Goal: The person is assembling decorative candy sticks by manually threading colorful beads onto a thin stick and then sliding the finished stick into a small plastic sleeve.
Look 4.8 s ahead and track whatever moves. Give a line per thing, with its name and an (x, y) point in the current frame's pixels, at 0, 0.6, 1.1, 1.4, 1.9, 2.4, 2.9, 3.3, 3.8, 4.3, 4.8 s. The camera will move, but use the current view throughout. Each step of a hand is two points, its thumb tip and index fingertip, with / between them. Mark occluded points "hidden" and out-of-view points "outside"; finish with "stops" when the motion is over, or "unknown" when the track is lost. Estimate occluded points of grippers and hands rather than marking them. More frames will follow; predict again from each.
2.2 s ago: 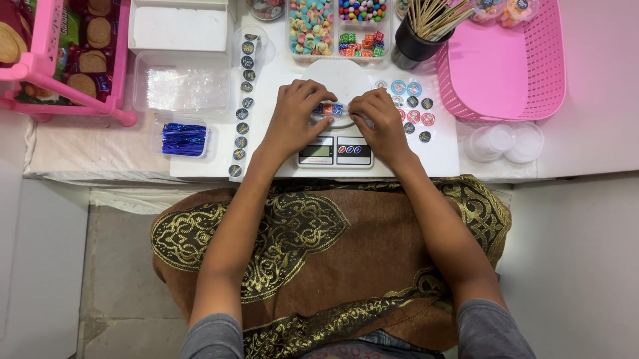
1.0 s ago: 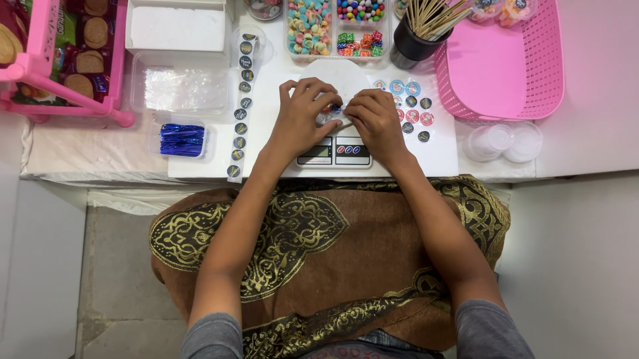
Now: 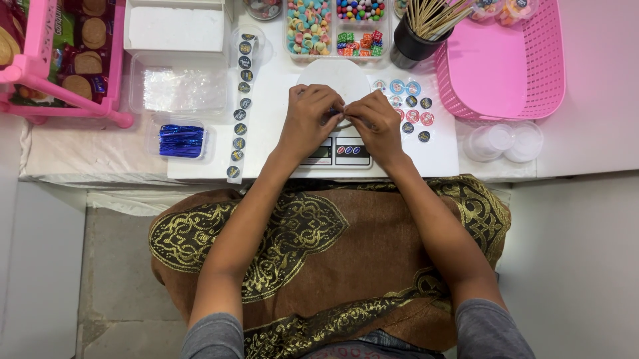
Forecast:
left hand: (343, 115)/(342, 112) (343, 113)/(343, 108) (344, 119)/(348, 105) (341, 118)/(343, 111) (321, 122)/(324, 101) (311, 120)/(314, 99) (304, 113)/(305, 89) (304, 121)/(297, 105) (303, 128)/(300, 114) (278, 104)/(272, 97) (176, 125)/(182, 124)
right hand: (345, 112)/(344, 113) (345, 112)/(345, 115) (344, 113)/(347, 113) (344, 113)/(345, 114) (345, 113)/(345, 114) (345, 115)/(346, 113) (348, 113)/(346, 113) (350, 120)/(349, 119) (350, 123)/(347, 123) (353, 120)/(351, 121) (355, 121)/(354, 121)

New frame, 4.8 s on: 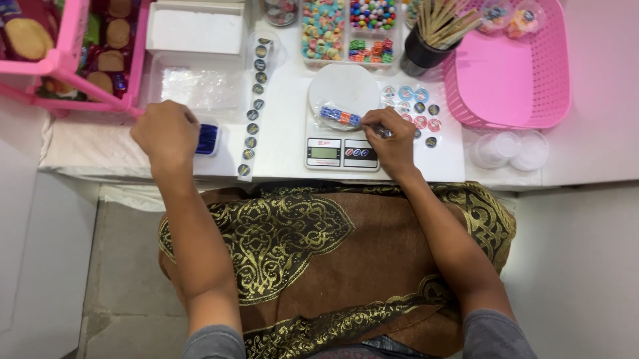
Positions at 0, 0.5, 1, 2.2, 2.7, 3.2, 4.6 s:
blue twist tie: hidden hidden (199, 121) (202, 126) (204, 124) (205, 116) (353, 131)
left hand: (187, 124)/(194, 123) (178, 128)/(192, 128) (175, 131)/(190, 127) (182, 134)/(191, 127) (187, 134)/(194, 126) (193, 125)/(199, 121) (356, 134)/(354, 141)

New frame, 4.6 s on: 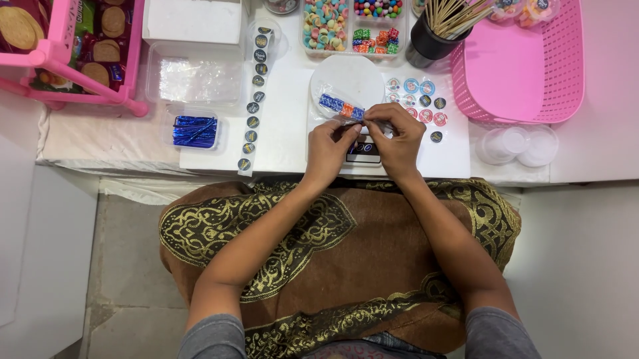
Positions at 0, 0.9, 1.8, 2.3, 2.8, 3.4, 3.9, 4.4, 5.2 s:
blue and orange candy stick in clear sleeve: (342, 108) (340, 108) (339, 109) (341, 108) (351, 103) (334, 149) (314, 176) (326, 154) (315, 173)
blue twist tie: (357, 123) (354, 139) (357, 126) (361, 120) (365, 122) (344, 140) (336, 165) (346, 154) (339, 161)
left hand: (360, 126)/(359, 134) (358, 123)/(357, 133) (358, 123)/(355, 125) (360, 122)/(359, 130) (360, 134)/(362, 137) (342, 122)/(332, 134) (327, 124)/(320, 136) (345, 157)/(343, 148) (332, 152)/(330, 153)
right hand: (361, 118)/(366, 120) (359, 119)/(363, 119) (358, 121)/(362, 119) (363, 119)/(366, 118) (373, 114)/(374, 117) (351, 138)/(349, 147) (341, 167)/(347, 177) (348, 155)/(358, 160) (344, 166)/(358, 181)

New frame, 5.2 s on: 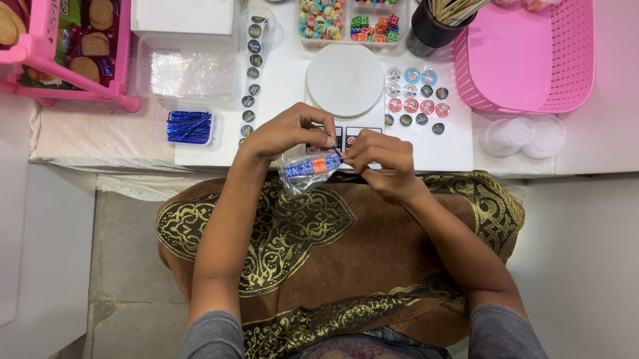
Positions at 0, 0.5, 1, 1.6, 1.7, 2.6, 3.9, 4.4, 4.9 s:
blue and orange candy stick in clear sleeve: (313, 166) (344, 113) (346, 101) (342, 103) (340, 105) (332, 158) (347, 114) stops
blue twist tie: (338, 153) (369, 124) (367, 119) (363, 121) (361, 121) (340, 152) (373, 126) stops
left hand: (331, 143)/(329, 144) (364, 134)/(366, 144) (365, 129)/(363, 143) (361, 133)/(367, 146) (357, 135)/(363, 147) (332, 136)/(318, 150) (375, 134)/(366, 147) (367, 132)/(372, 135) (366, 132)/(373, 131)
right hand: (343, 158)/(357, 173) (373, 117)/(384, 135) (374, 110)/(384, 127) (368, 112)/(368, 133) (364, 115)/(364, 132) (344, 158)/(350, 167) (375, 122)/(386, 143) (370, 119)/(373, 139) (366, 121)/(372, 137)

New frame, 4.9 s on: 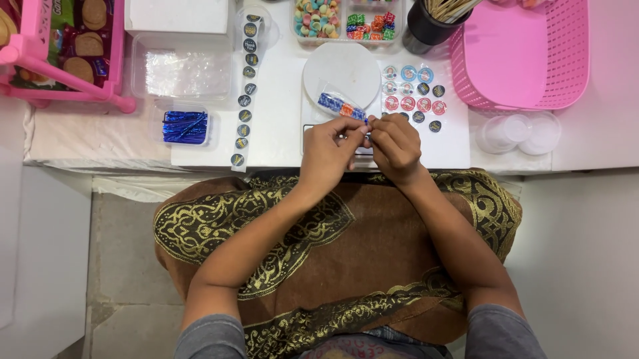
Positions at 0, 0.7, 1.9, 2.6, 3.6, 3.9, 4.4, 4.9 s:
blue and orange candy stick in clear sleeve: (342, 108) (343, 118) (336, 114) (336, 107) (340, 90) stops
blue twist tie: (366, 123) (363, 127) (362, 118) (357, 114) (361, 93) stops
left hand: (363, 130)/(371, 129) (359, 130)/(357, 122) (330, 106)/(335, 77) (326, 98)/(329, 85) (341, 107)/(334, 72) stops
right hand: (364, 120)/(370, 136) (364, 121)/(368, 142) (364, 119)/(364, 126) (362, 113)/(358, 111) (428, 89)/(434, 77) (424, 90)/(426, 83) stops

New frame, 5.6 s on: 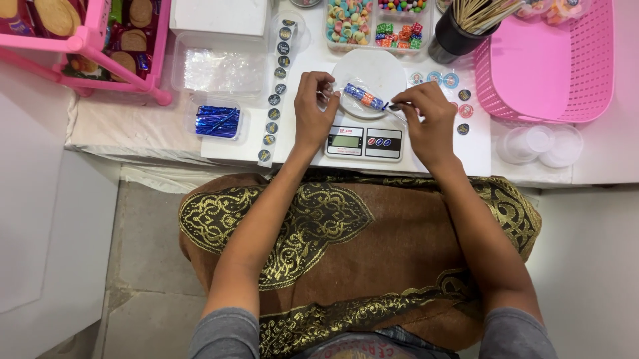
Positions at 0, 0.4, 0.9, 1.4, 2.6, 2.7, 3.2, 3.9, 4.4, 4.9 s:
blue and orange candy stick in clear sleeve: (364, 98) (365, 94) (363, 95) (362, 101) (358, 96) (358, 96) (357, 97) (361, 104) (362, 107) (370, 110)
blue twist tie: (386, 105) hidden hidden hidden hidden hidden hidden (373, 123) (375, 128) hidden
round black sticker: (395, 107) (367, 90) (362, 93) (355, 93) (356, 96) (355, 96) (356, 99) (357, 97) (358, 101) (366, 105)
left hand: (337, 96)/(333, 82) (342, 93)/(333, 84) (339, 95)/(336, 81) (338, 91)/(344, 84) (343, 91)/(341, 84) (344, 90)/(341, 85) (343, 90)/(340, 85) (344, 88)/(339, 82) (359, 103)/(349, 80) (363, 104)/(350, 92)
right hand: (402, 107)/(395, 101) (371, 86)/(367, 80) (369, 91)/(363, 87) (360, 93)/(355, 88) (357, 101)/(361, 101) (356, 105)/(359, 102) (357, 116)/(359, 104) (367, 105)/(368, 97) (368, 103)/(367, 78) (370, 105)/(365, 80)

